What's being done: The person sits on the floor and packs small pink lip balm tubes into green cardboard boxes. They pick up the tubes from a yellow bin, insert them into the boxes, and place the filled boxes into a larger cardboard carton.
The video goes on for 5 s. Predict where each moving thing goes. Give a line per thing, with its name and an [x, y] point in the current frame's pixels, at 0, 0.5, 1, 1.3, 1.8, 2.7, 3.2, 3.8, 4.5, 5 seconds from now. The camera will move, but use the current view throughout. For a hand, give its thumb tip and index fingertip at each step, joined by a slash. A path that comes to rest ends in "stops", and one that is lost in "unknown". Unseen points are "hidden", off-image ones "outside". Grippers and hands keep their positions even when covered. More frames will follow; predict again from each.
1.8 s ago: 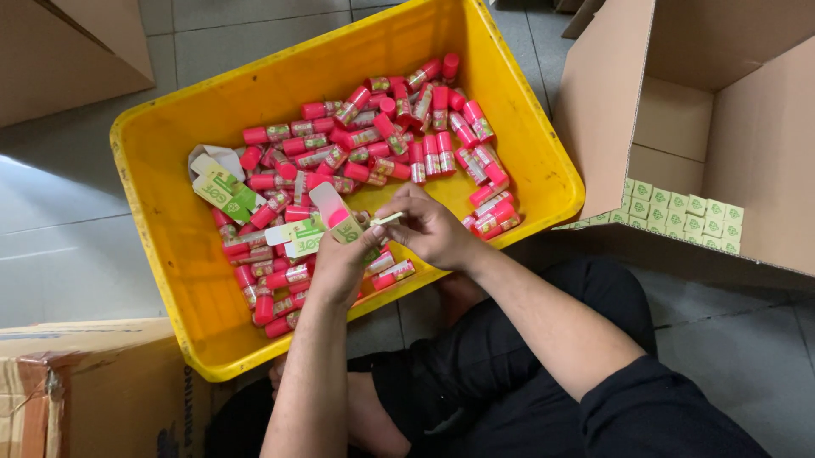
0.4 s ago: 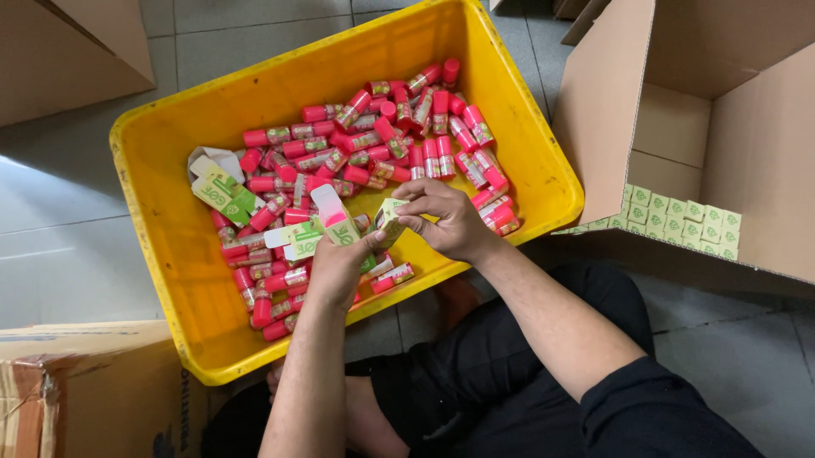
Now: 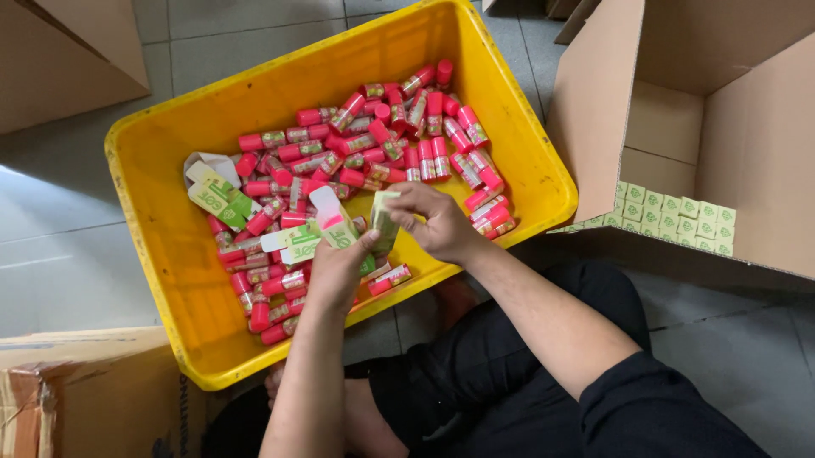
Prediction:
green lip balm box: [385, 219] [406, 232] [411, 230] [409, 232] [408, 232] [407, 227] [407, 234] [406, 222] [400, 212] [420, 243]
green lip balm box: [340, 234] [375, 251] [373, 254] [370, 253] [374, 251] [377, 244] [373, 242] [381, 232] [380, 230] [401, 250]
left hand: [375, 228]/[362, 228] [356, 223]/[382, 208] [368, 237]/[376, 223] [362, 240]/[372, 226] [376, 244]/[386, 233] [414, 259]/[390, 230] [413, 260]/[385, 225] [420, 262]/[387, 211] [398, 243]/[383, 212] [410, 261]/[397, 226]
right hand: [393, 215]/[381, 202] [377, 245]/[370, 226] [383, 242]/[380, 224] [386, 237]/[382, 239] [386, 248]/[382, 235] [382, 238]/[383, 232] [384, 240]/[377, 235] [406, 191]/[385, 196] [395, 248]/[383, 189] [415, 251]/[385, 239]

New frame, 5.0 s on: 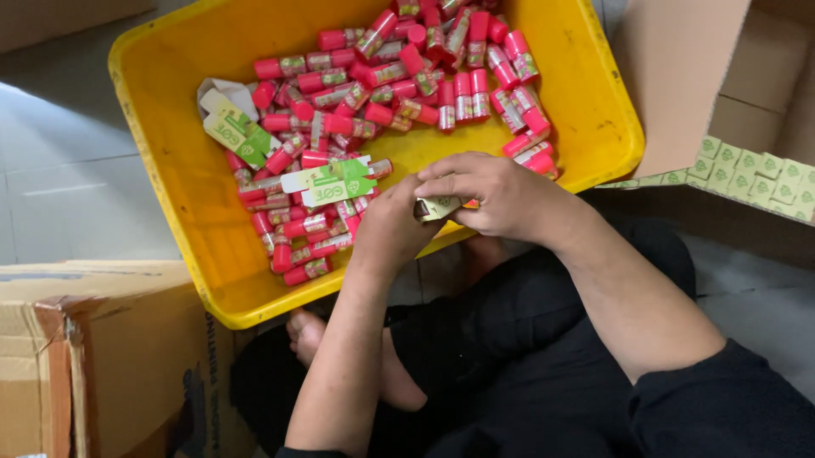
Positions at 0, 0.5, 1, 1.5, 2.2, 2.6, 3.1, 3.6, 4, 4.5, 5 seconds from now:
green lip balm box: [456, 200] [469, 198] [535, 211] [716, 88] hidden hidden hidden hidden hidden hidden hidden
green lip balm box: [434, 206] [439, 208] [512, 199] [691, 96] hidden hidden hidden hidden hidden hidden hidden
green lip balm box: [332, 182] [332, 182] [332, 182] [332, 182] [332, 182] [332, 182] [332, 182] [320, 192] [334, 163] [335, 137] [334, 137]
left hand: [441, 219]/[430, 180] [442, 214]/[436, 180] [491, 218]/[468, 142] [487, 199]/[478, 177] [482, 202]/[474, 184] [488, 204]/[477, 185] [383, 179]/[362, 164] [251, 165]/[245, 152] [328, 194]/[321, 156] [367, 167]/[326, 122] [359, 171]/[330, 118]
right hand: [451, 208]/[420, 193] [474, 213]/[444, 183] [541, 215]/[523, 208] [723, 92]/[707, 77] [639, 151]/[637, 122] [660, 138]/[650, 116] [500, 151]/[478, 131] [349, 205]/[345, 180] [345, 179]/[329, 137] [341, 153]/[341, 100] [334, 158]/[327, 126]

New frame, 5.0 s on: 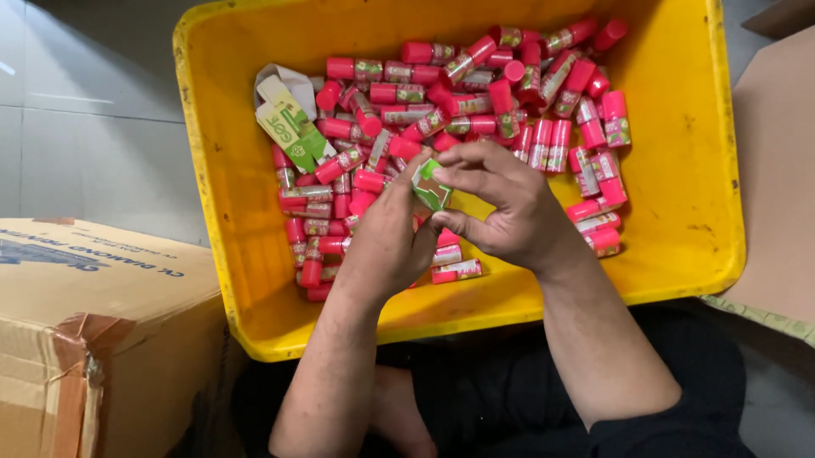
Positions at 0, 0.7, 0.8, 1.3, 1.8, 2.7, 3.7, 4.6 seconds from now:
green lip balm box: [432, 186] [434, 180] [437, 172] [420, 193] [425, 200] [432, 206] [435, 164] [449, 168]
left hand: [440, 220]/[426, 157] [438, 198]/[426, 161] [436, 193]/[436, 153] [412, 201]/[428, 166] [411, 197]/[435, 171] [431, 236]/[427, 168] [437, 225]/[407, 140] [433, 230]/[431, 146]
right hand: [430, 214]/[432, 177] [458, 191]/[455, 178] [451, 191]/[460, 173] [428, 208]/[436, 194] [443, 201]/[427, 200] [438, 205]/[436, 185] [447, 223]/[474, 204] [445, 235]/[477, 209]

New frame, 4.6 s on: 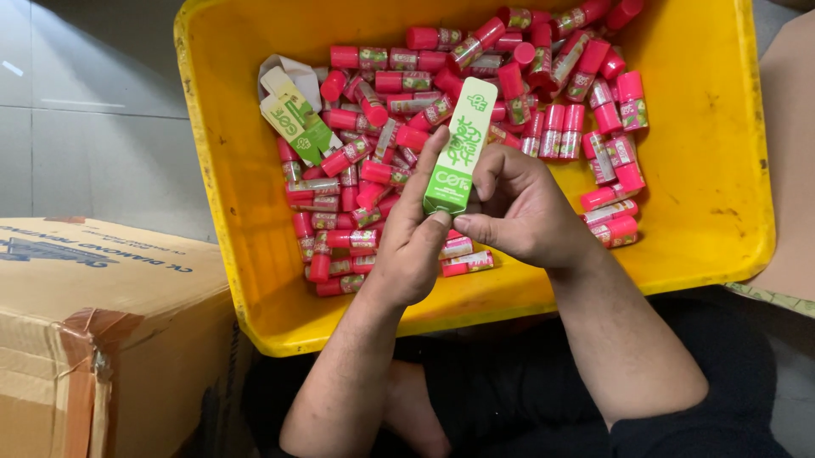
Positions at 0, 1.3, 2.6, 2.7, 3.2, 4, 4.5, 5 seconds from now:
green lip balm box: [460, 155] [462, 149] [483, 157] [485, 158] [488, 157] [423, 156] [334, 195] [350, 209]
green lip balm box: [297, 122] [297, 122] [297, 122] [297, 122] [297, 122] [297, 122] [254, 128] [256, 114]
left hand: [444, 219]/[441, 132] [441, 207]/[435, 130] [468, 228]/[459, 146] [473, 230]/[466, 146] [452, 219]/[456, 169] [439, 200]/[421, 140] [335, 224]/[326, 215] [360, 221]/[347, 211]
right hand: [456, 224]/[489, 196] [458, 221]/[487, 190] [480, 231]/[485, 158] [485, 233]/[488, 154] [476, 228]/[483, 152] [447, 244]/[410, 188] [254, 129]/[259, 87] [278, 134]/[275, 99]

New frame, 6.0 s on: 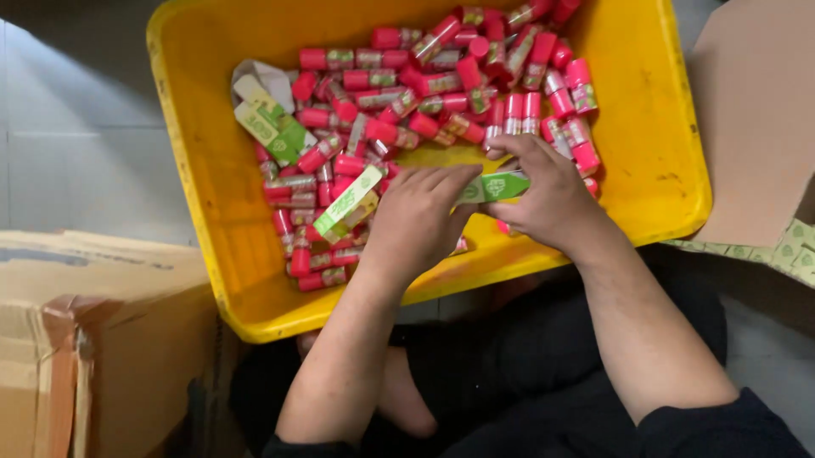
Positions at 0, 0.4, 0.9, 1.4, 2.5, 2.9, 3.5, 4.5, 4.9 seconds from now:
green lip balm box: [489, 188] [477, 154] [547, 296] outside outside [572, 317] [500, 187] [497, 230] [485, 218]
left hand: [471, 209]/[479, 166] [468, 192]/[456, 148] [544, 331]/[538, 284] outside outside [577, 332]/[567, 269] [532, 191]/[512, 164] [512, 258]/[510, 208] [499, 260]/[507, 225]
right hand: [481, 205]/[491, 140] [491, 175]/[512, 126] [559, 346]/[577, 294] outside outside [616, 349]/[602, 333] [519, 184]/[527, 176] [506, 244]/[525, 232] [516, 258]/[524, 237]

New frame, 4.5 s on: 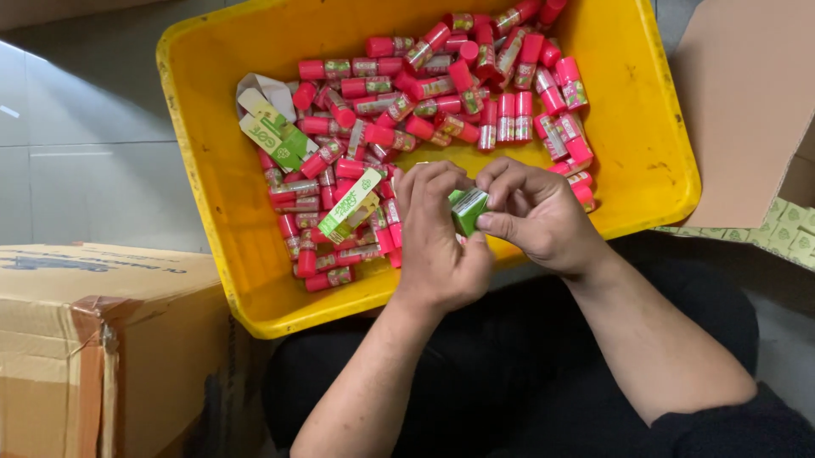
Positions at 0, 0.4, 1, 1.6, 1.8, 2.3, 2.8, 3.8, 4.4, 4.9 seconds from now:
green lip balm box: [467, 210] [456, 199] [476, 159] [479, 159] [493, 161] [492, 169] [488, 169] [488, 192] [461, 165] [463, 184]
left hand: [480, 233]/[472, 184] [472, 239]/[468, 200] [484, 226]/[473, 154] [465, 217]/[464, 161] [482, 220]/[484, 160] [481, 226]/[485, 156] [486, 223]/[482, 156] [475, 244]/[478, 184] [446, 203]/[448, 178] [454, 220]/[435, 183]
right hand: [476, 222]/[493, 210] [486, 234]/[490, 213] [480, 222]/[506, 187] [477, 235]/[502, 198] [498, 236]/[511, 185] [497, 239]/[505, 186] [499, 220]/[503, 172] [517, 230]/[486, 161] [462, 230]/[456, 174] [475, 213]/[456, 150]

